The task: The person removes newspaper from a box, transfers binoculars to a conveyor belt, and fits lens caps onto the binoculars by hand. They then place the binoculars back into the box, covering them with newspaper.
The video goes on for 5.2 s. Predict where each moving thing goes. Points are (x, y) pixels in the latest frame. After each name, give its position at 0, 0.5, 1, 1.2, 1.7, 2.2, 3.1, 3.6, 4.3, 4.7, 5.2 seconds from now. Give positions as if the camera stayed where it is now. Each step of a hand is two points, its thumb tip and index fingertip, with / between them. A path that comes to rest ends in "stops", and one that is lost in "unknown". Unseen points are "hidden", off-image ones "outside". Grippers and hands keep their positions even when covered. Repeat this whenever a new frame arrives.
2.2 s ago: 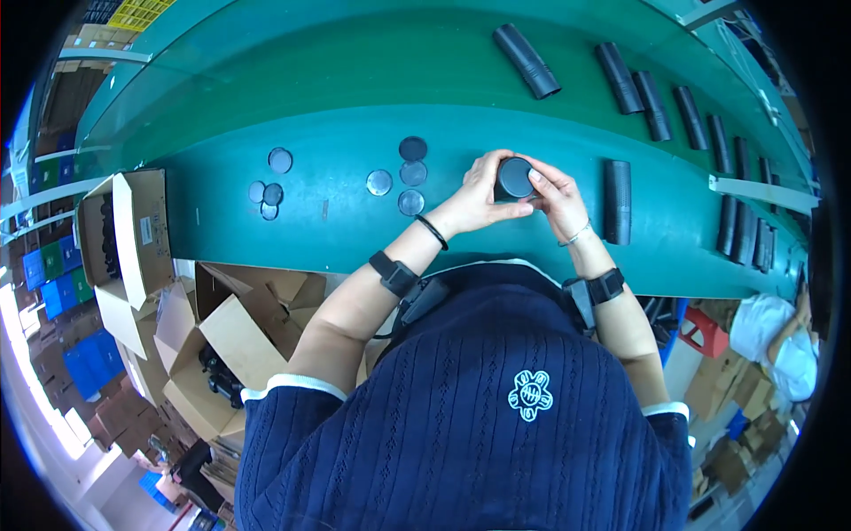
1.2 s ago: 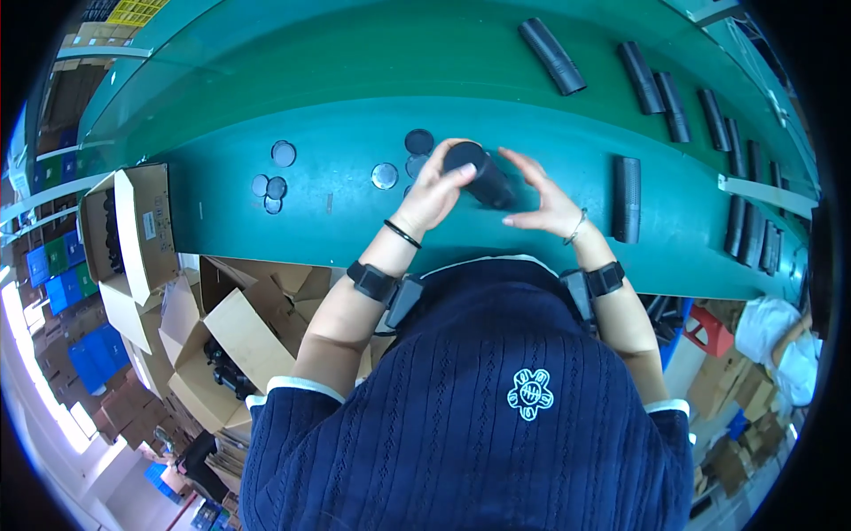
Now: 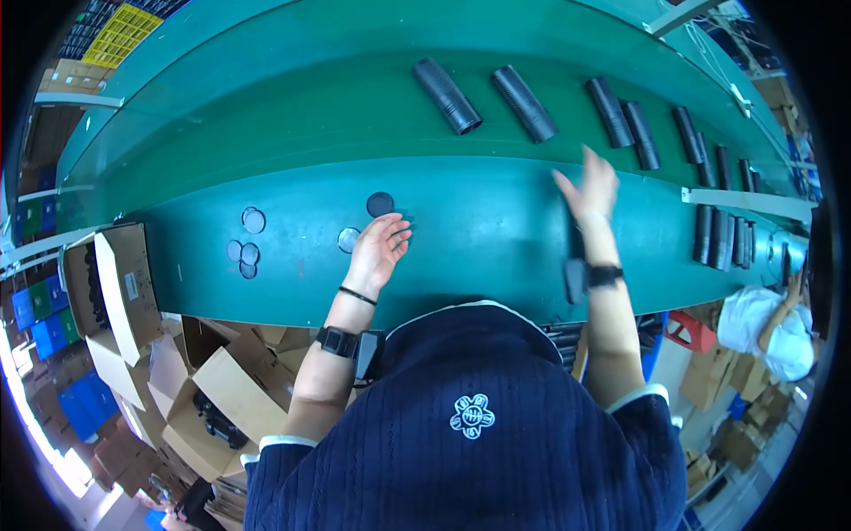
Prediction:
black ribbed tube: (576, 239) (470, 240) (466, 248) (471, 235) (456, 232) (396, 110) (453, 118) stops
bunch of black tubes: hidden hidden hidden hidden hidden hidden (534, 322) (534, 322) (530, 343) (563, 354) (566, 337)
left hand: (389, 218)/(399, 215) (484, 264)/(475, 216) (479, 265)/(467, 220) (482, 258)/(468, 211) (449, 232)/(445, 196) (359, 255)/(364, 242) (526, 360)/(526, 360) (520, 318)/(520, 305) (526, 334)/(522, 322) (565, 346)/(560, 335) (572, 320)/(575, 294)
right hand: (555, 177)/(578, 150) (498, 255)/(490, 217) (483, 242)/(468, 222) (490, 225)/(474, 209) (475, 273)/(466, 214) (414, 142)/(419, 108) (493, 401)/(495, 397) (508, 357)/(508, 354) (520, 347)/(520, 337) (550, 356)/(557, 350) (554, 353)/(556, 365)

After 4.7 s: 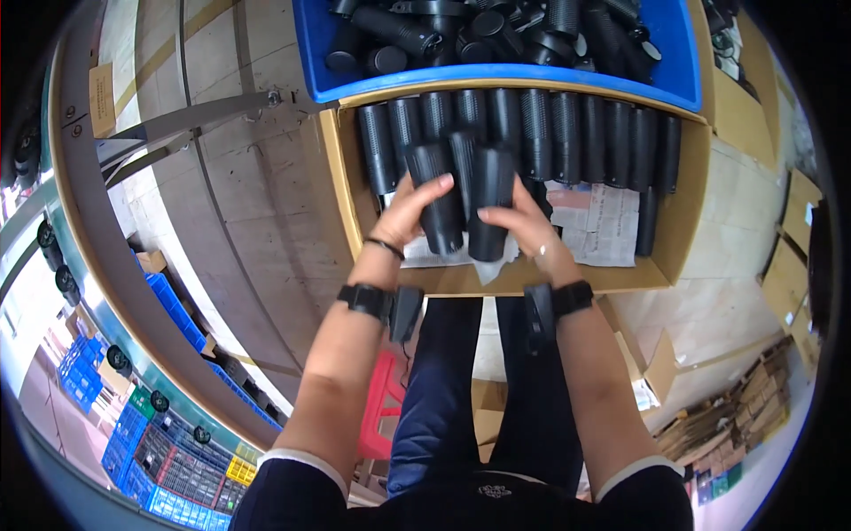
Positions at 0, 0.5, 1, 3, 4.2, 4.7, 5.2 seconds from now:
bunch of black tubes: (461, 196) (453, 138) (465, 145) (442, 489) (231, 451) (240, 430) (235, 424)
white paper sheet: (489, 265) (483, 225) (493, 230) (541, 474) (269, 507) (271, 469) (265, 456)
left hand: (447, 180)/(440, 166) (407, 129)/(356, 126) (401, 130)/(397, 137) (312, 449)/(368, 411) (243, 479)/(247, 470) (255, 468)/(266, 448) (259, 462)/(271, 453)
right hand: (480, 214)/(484, 164) (511, 142)/(553, 114) (520, 137)/(542, 109) outside/(491, 470) (187, 450)/(192, 422) (184, 393)/(150, 377) (292, 462)/(282, 455)

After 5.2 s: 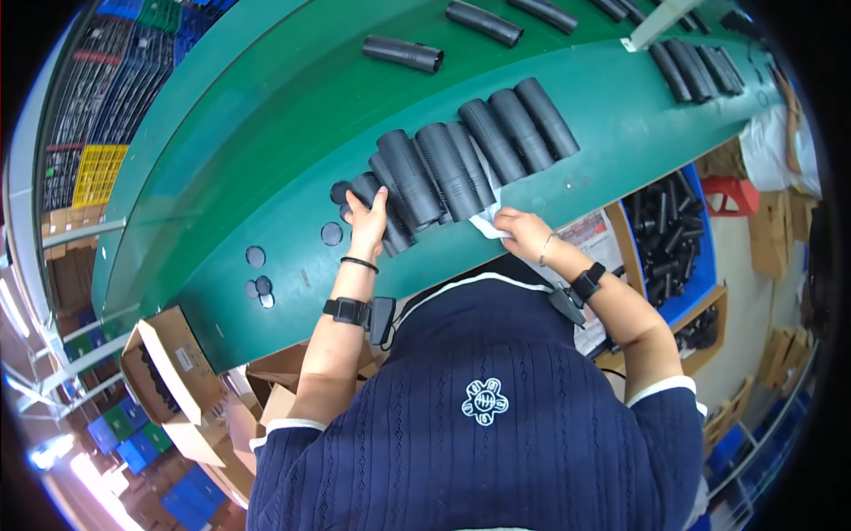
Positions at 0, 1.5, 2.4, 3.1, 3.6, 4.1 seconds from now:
bunch of black tubes: (452, 162) (481, 154) stops
white paper sheet: (489, 212) (615, 280) hidden hidden hidden hidden
black ribbed tube: hidden (374, 250) (258, 276) (263, 303) (250, 311) (233, 322)
left hand: (386, 190)/(346, 194) (476, 234)/(498, 194) (283, 257)/(253, 271) (323, 287)/(295, 256) (313, 287)/(297, 262) (270, 291)/(265, 262)
right hand: (504, 241)/(502, 229) (614, 288)/(620, 285) (537, 257)/(538, 257) (304, 258)/(298, 250) (301, 265)/(298, 261) (323, 288)/(308, 259)

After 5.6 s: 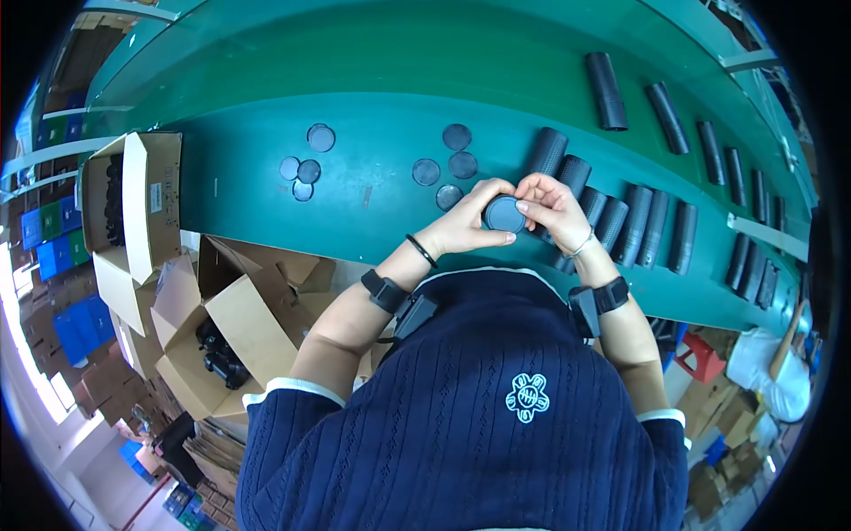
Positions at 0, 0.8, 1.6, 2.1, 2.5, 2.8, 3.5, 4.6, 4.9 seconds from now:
black ribbed tube: (504, 215) (494, 177) (499, 212) (500, 208) (497, 215) (484, 227) (473, 241) (403, 223) (427, 220)
round black cap: (504, 214) (472, 166) (504, 197) (509, 193) (511, 196) (509, 204) (489, 235) (425, 179) (446, 170)
left hand: (512, 236)/(515, 192) (501, 202)/(495, 148) (506, 233)/(498, 187) (513, 225)/(503, 188) (514, 226)/(498, 197) (511, 236)/(492, 207) (478, 263)/(465, 239) (399, 224)/(413, 180) (423, 227)/(437, 178)
right hand: (519, 202)/(520, 195) (509, 210)/(518, 161) (499, 225)/(499, 176) (498, 221)/(504, 179) (500, 222)/(503, 180) (513, 222)/(502, 191) (495, 244)/(489, 232) (435, 201)/(419, 166) (455, 183)/(441, 149)

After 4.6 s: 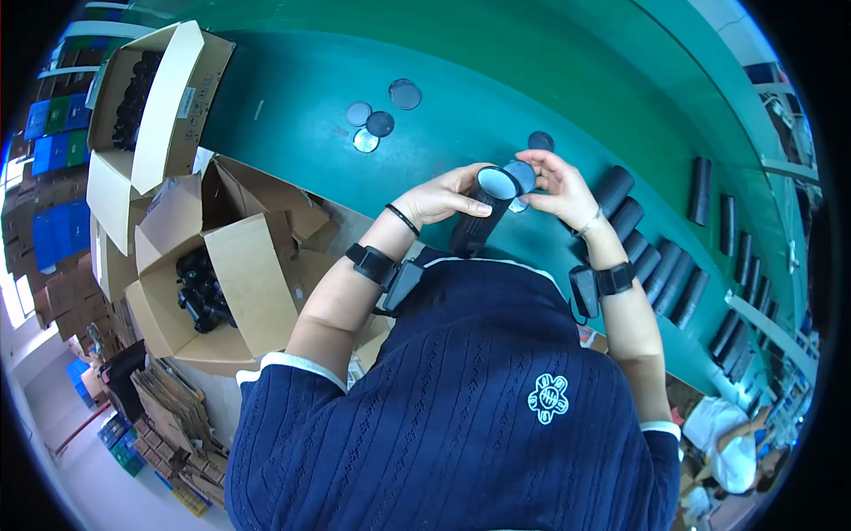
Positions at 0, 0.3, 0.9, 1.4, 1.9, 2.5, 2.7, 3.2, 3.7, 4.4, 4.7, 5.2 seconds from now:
black ribbed tube: (483, 212) (519, 220) (531, 221) (515, 223) (516, 222) (520, 227) (520, 228) (645, 214) (703, 182) (738, 222) stops
black ribbed tube: (606, 194) (606, 194) (606, 194) (606, 194) (606, 194) (606, 194) (606, 194) (606, 194) (588, 207) (594, 226) (581, 228) (552, 239)
round black cap: (520, 177) (551, 178) (548, 210) (548, 215) (548, 216) (523, 222) (519, 225) (611, 152) hidden hidden hidden hidden
left hand: (491, 213)/(508, 173) (517, 224)/(532, 180) (538, 240)/(541, 191) (547, 236)/(540, 195) (548, 238)/(541, 199) (529, 241)/(526, 184) (530, 245)/(528, 182) (586, 143)/(600, 152) (592, 233)/(602, 187) (596, 256)/(604, 211) (579, 250)/(586, 208) (564, 264)/(562, 229)
right hand: (524, 202)/(517, 162) (560, 194)/(548, 155) (552, 231)/(550, 188) (553, 239)/(547, 201) (550, 239)/(544, 203) (527, 224)/(516, 203) (522, 227)/(511, 207) (595, 247)/(616, 204) (678, 195)/(702, 193) (608, 245)/(617, 213) (580, 250)/(596, 208) (579, 251)/(573, 223)

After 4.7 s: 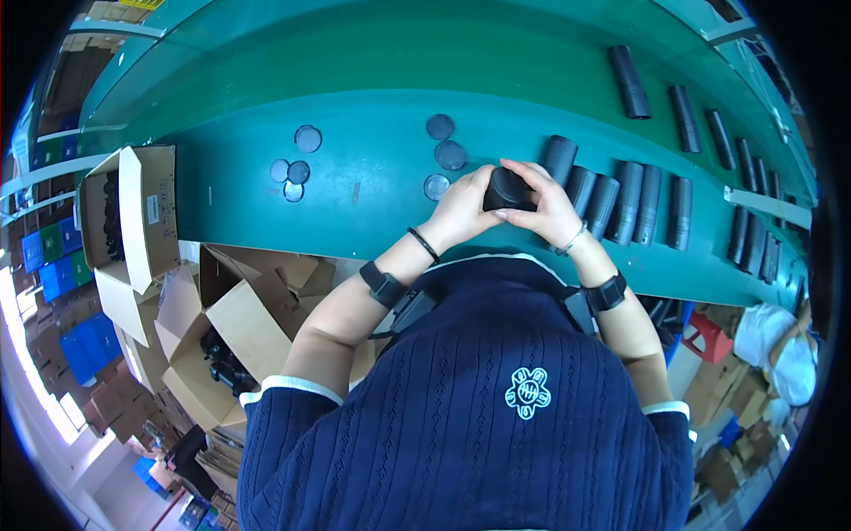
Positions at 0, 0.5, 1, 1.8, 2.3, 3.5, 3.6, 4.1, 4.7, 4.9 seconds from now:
black ribbed tube: (505, 191) (482, 214) (455, 227) (447, 224) (445, 231) (455, 223) (453, 221) (462, 210) (449, 221) (443, 226)
left hand: (508, 214)/(498, 170) (496, 234)/(484, 201) (480, 243)/(474, 209) (469, 238)/(463, 204) (470, 249)/(465, 215) (469, 243)/(468, 197) (469, 241)/(466, 195) (479, 229)/(464, 196) (463, 237)/(453, 206) (461, 244)/(455, 210)
right hand: (502, 215)/(503, 166) (505, 215)/(492, 190) (497, 228)/(481, 204) (486, 223)/(473, 198) (493, 222)/(482, 208) (476, 231)/(462, 187) (474, 230)/(461, 186) (472, 227)/(461, 186) (479, 223)/(464, 196) (480, 230)/(464, 204)

